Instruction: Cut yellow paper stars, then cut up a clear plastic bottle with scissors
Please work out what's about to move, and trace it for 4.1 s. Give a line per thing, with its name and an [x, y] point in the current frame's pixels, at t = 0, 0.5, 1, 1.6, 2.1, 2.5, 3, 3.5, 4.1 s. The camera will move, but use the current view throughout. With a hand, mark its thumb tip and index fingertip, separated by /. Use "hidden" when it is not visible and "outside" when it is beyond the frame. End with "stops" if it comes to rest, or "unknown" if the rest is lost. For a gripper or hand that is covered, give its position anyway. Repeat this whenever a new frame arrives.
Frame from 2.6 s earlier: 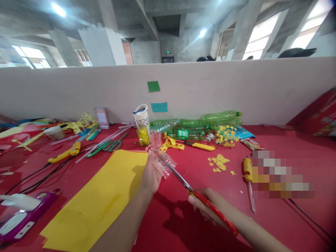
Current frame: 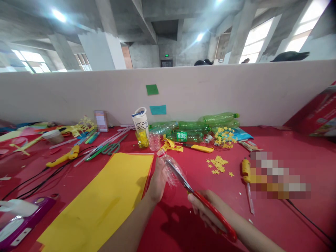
clear plastic bottle top half: [171, 169] [173, 168] [171, 168] [158, 162] [160, 163] [162, 163] [160, 163] [163, 165] [166, 167]
left hand: [162, 159]/[171, 160] [165, 161]/[172, 159] [162, 159]/[165, 156] [153, 155]/[154, 154] [156, 156]/[157, 155] [158, 157]/[158, 155] [157, 157]/[155, 155] [157, 156]/[159, 155] [157, 156]/[164, 156]
right hand: [186, 193]/[196, 212] [184, 193]/[196, 210] [186, 194]/[195, 214] [186, 205]/[203, 208] [185, 203]/[198, 213] [184, 202]/[198, 212] [182, 198]/[198, 212] [185, 197]/[196, 213] [186, 196]/[195, 213]

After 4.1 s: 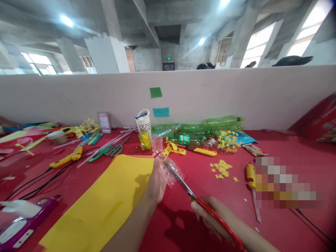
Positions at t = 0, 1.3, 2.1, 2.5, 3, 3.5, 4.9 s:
clear plastic bottle top half: [170, 170] [174, 171] [173, 170] [164, 166] stops
left hand: [161, 159]/[167, 159] [168, 163]/[172, 160] [168, 166]/[171, 161] [155, 157]/[161, 155] [156, 157]/[158, 156] [160, 158]/[162, 156] [160, 158]/[159, 155]
right hand: [190, 201]/[200, 219] [190, 197]/[200, 217] [189, 199]/[204, 218] [193, 202]/[203, 215] [192, 210]/[209, 214] [192, 207]/[203, 218] [191, 201]/[202, 219]

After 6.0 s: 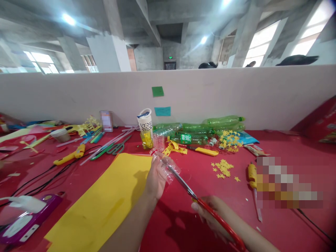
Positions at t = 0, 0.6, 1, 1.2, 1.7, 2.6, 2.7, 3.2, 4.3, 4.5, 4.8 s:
clear plastic bottle top half: [166, 166] [172, 169] [173, 170] [175, 170] [177, 171] [173, 168] [167, 165] stops
left hand: [160, 156]/[163, 156] [164, 159]/[164, 156] [168, 161]/[169, 156] [168, 161]/[170, 156] [170, 162]/[178, 160] [165, 159]/[169, 155] [160, 156]/[165, 154] [159, 156]/[160, 155] stops
right hand: [189, 202]/[203, 219] [189, 201]/[202, 217] [192, 197]/[200, 217] [189, 198]/[202, 217] [193, 195]/[200, 215] [193, 199]/[200, 219] [193, 199]/[201, 218] [192, 210]/[209, 215] [192, 204]/[203, 217] stops

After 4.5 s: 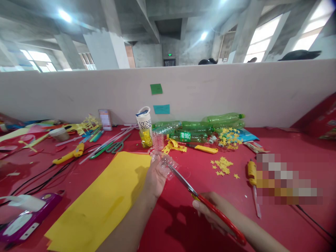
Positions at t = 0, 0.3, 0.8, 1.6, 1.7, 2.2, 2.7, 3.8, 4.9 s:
clear plastic bottle top half: [164, 163] [163, 163] [163, 163] [165, 165] [165, 165] [170, 167] [172, 168] [175, 168] [162, 162]
left hand: [160, 156]/[161, 155] [160, 156]/[160, 155] [158, 156]/[158, 154] [159, 155]/[161, 154] [159, 155]/[162, 154] [162, 157]/[163, 153] [167, 160]/[167, 155] [169, 162]/[173, 158] [158, 154]/[160, 155]
right hand: [190, 201]/[201, 214] [190, 201]/[201, 215] [187, 202]/[203, 216] [187, 201]/[201, 216] [187, 201]/[199, 216] [186, 200]/[202, 215] [188, 196]/[201, 213] [190, 197]/[204, 213] [192, 203]/[208, 211]

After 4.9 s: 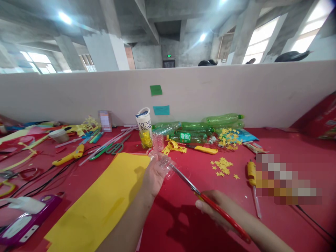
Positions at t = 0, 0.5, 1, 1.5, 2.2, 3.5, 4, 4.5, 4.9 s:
clear plastic bottle top half: [162, 163] [165, 165] [166, 166] [165, 165] [166, 166] [171, 168] [172, 169] [175, 170] [175, 169]
left hand: [158, 155]/[160, 156] [161, 156]/[162, 156] [162, 157]/[163, 157] [161, 156]/[162, 156] [160, 156]/[163, 157] [165, 158]/[167, 156] [165, 158]/[168, 157] [166, 159]/[176, 161] [166, 160]/[176, 161]
right hand: [193, 204]/[209, 212] [192, 200]/[203, 216] [192, 199]/[202, 215] [188, 200]/[203, 217] [187, 199]/[201, 218] [190, 196]/[198, 216] [188, 199]/[201, 216] [190, 195]/[201, 215] [190, 196]/[202, 215]

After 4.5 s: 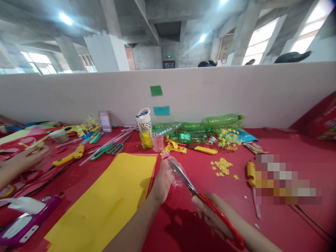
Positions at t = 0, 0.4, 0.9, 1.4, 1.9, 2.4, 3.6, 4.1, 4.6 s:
red-handled scissors: [201, 197] [201, 196] [202, 196] [195, 196] [204, 175] [202, 180] [199, 179] [211, 189] [207, 198]
clear plastic bottle top half: [175, 170] [174, 170] [176, 170] [171, 168] [169, 169] [176, 170] [184, 177] [166, 165] [169, 165]
left hand: [166, 160]/[176, 161] [166, 160]/[176, 161] [168, 161]/[176, 162] [159, 157]/[167, 155] [161, 157]/[166, 159] [170, 163]/[171, 160] [179, 170]/[183, 167] [159, 156]/[165, 158] [159, 156]/[166, 158]
right hand: [190, 195]/[201, 215] [190, 196]/[202, 215] [189, 197]/[203, 214] [188, 199]/[197, 220] [196, 173]/[205, 182] [196, 184]/[206, 190] [198, 186]/[205, 188] [203, 199]/[213, 201] [199, 203]/[211, 215]

